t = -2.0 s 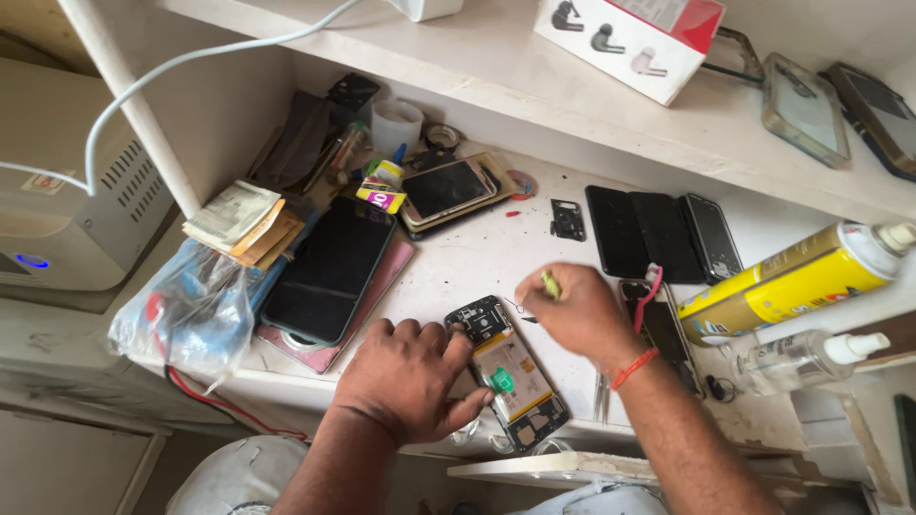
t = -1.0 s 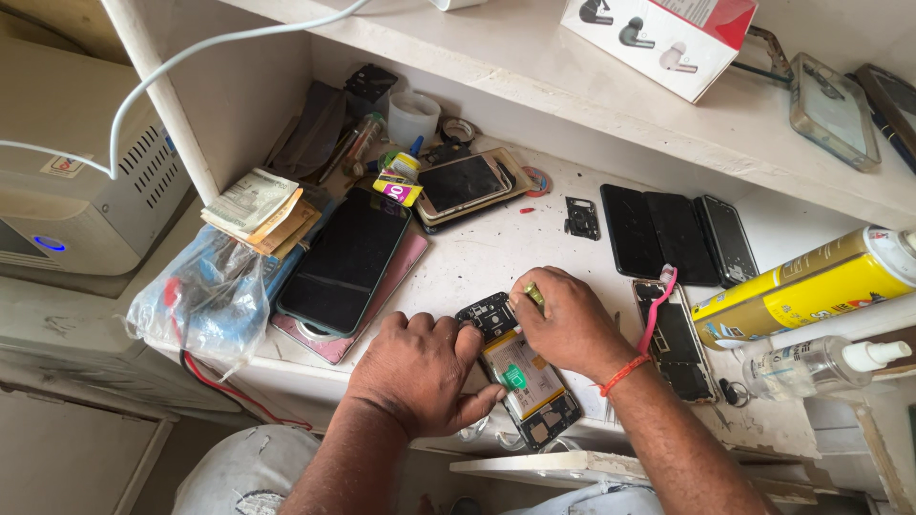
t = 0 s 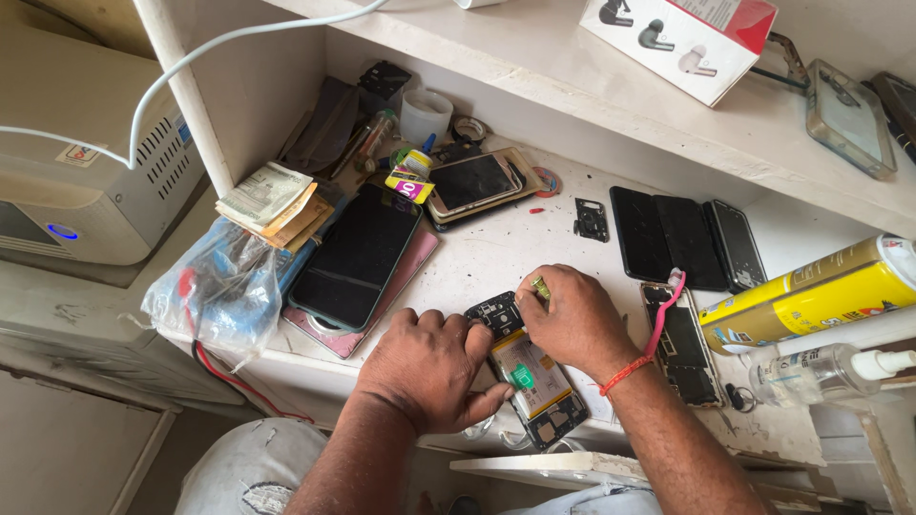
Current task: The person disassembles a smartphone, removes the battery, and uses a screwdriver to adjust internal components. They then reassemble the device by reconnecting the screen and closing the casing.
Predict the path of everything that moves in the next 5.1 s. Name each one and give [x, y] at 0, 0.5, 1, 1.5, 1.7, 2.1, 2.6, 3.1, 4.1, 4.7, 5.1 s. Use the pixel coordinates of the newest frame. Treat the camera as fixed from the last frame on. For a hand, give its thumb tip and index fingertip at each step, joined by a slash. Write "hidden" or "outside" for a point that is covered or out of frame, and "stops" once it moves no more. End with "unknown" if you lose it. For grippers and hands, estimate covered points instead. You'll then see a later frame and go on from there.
yellow-green precision screwdriver: [540, 289] [551, 299] [531, 301] [517, 301] [504, 304] [493, 304] [510, 310] [505, 294] [515, 332] [592, 261] [547, 274]
right hand: [526, 298]/[527, 301] [526, 304]/[524, 299] [511, 306]/[508, 305] [506, 306]/[509, 303] [494, 310]/[497, 301] [493, 313]/[488, 301] [490, 315]/[485, 304] [486, 307]/[489, 302] [519, 336]/[484, 313] [571, 251]/[555, 259] [566, 259]/[590, 235]

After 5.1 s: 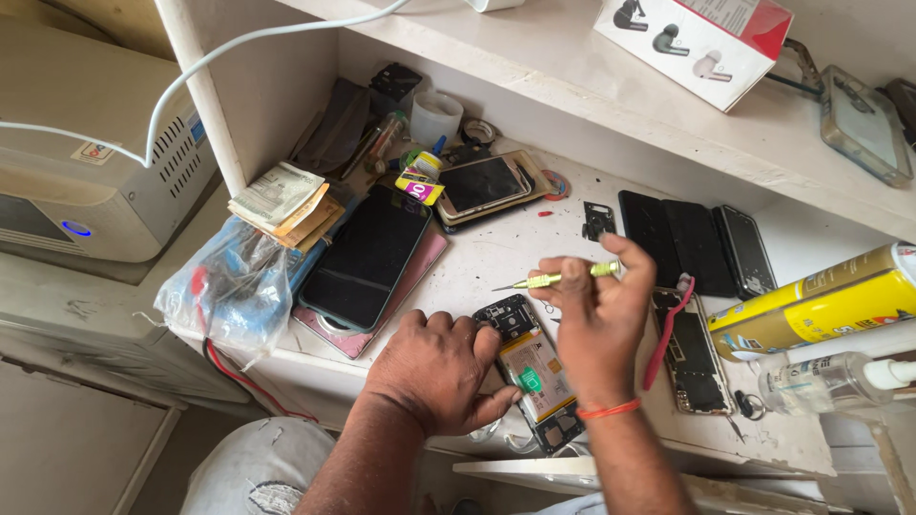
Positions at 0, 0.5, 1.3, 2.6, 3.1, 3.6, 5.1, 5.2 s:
yellow-green precision screwdriver: [555, 278] [546, 294] [543, 296] [527, 268] [521, 276] [523, 274] [668, 253] [663, 261]
right hand: [576, 263]/[600, 239] [554, 282]/[582, 261] [548, 284]/[572, 265] [493, 277]/[519, 257] [495, 283]/[503, 258] [493, 289]/[505, 255] [665, 229]/[696, 207] [661, 237]/[686, 217]

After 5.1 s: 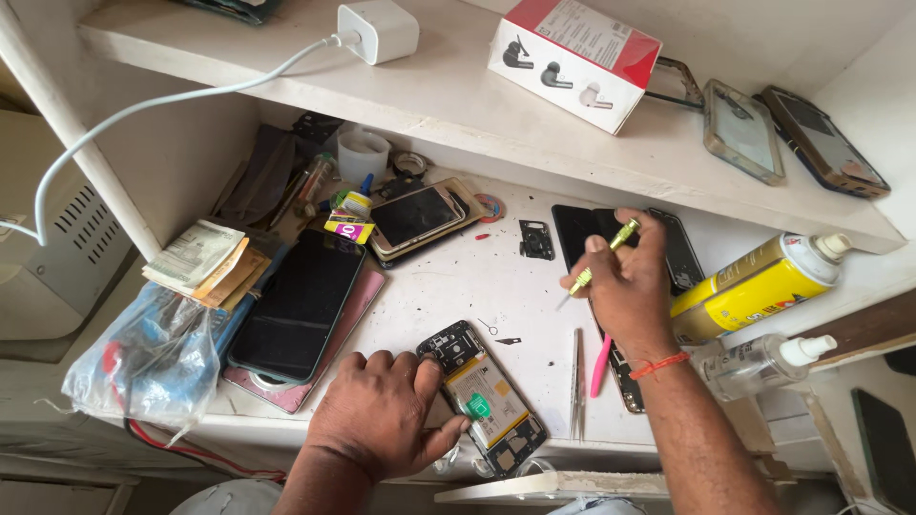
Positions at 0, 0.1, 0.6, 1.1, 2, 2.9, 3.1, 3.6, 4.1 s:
yellow-green precision screwdriver: [597, 262] [594, 270] [553, 277] [474, 250] [491, 346] [497, 345] [493, 336] [494, 340] [544, 302]
right hand: [591, 240]/[617, 216] [589, 247]/[609, 226] [531, 274]/[534, 270] [467, 259]/[464, 262] [475, 351]/[474, 345] [481, 355]/[471, 347] [479, 352]/[472, 344] [476, 353]/[471, 345] [589, 276]/[554, 292]

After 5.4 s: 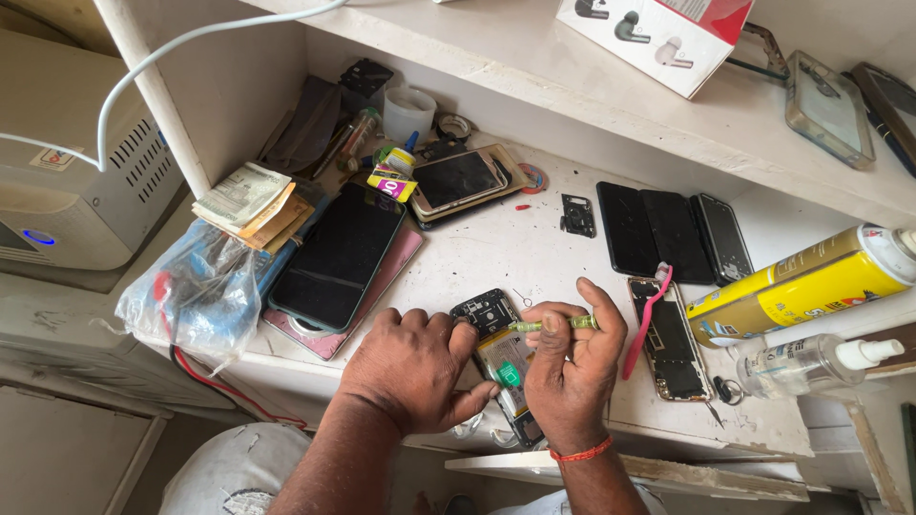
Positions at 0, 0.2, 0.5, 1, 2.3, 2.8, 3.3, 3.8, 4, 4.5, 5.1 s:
yellow-green precision screwdriver: [545, 325] [545, 325] [545, 324] [544, 323] [528, 285] [535, 289] [524, 296] [529, 300] [530, 305] [510, 306] [524, 301]
right hand: [550, 318]/[578, 286] [548, 319]/[578, 286] [548, 319]/[576, 285] [545, 316]/[576, 280] [505, 304]/[506, 245] [505, 298]/[536, 278] [501, 296]/[496, 262] [518, 311]/[507, 261] [509, 318]/[521, 281] [498, 308]/[500, 284] [505, 308]/[513, 282]

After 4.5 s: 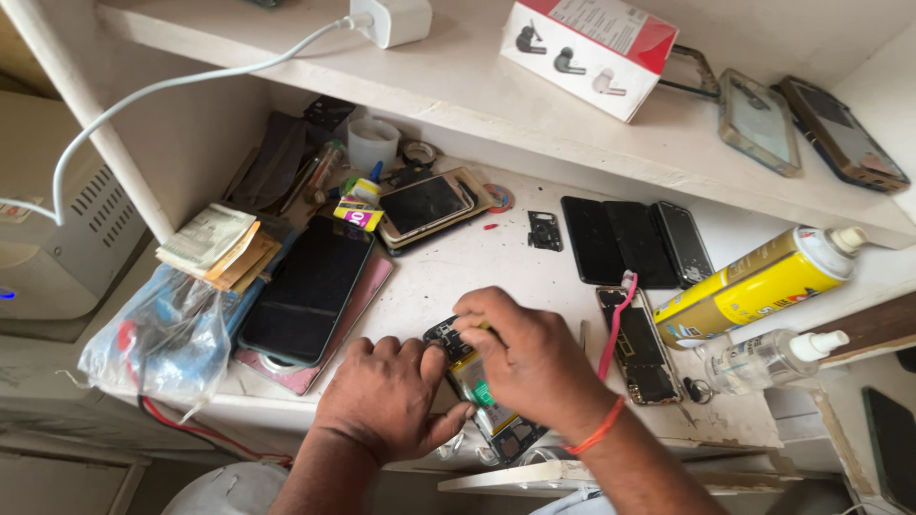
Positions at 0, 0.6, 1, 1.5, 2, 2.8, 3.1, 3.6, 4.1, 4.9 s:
yellow-green precision screwdriver: [477, 326] [491, 320] [549, 213] [507, 241] [513, 249] [517, 328] [516, 326] stops
right hand: [465, 329]/[465, 306] [473, 328]/[479, 302] [540, 225]/[539, 208] [509, 247]/[506, 241] [501, 258]/[509, 256] [500, 336]/[498, 335] [502, 338]/[501, 334] [501, 333]/[504, 332] [499, 335]/[498, 329] [499, 329]/[503, 324]

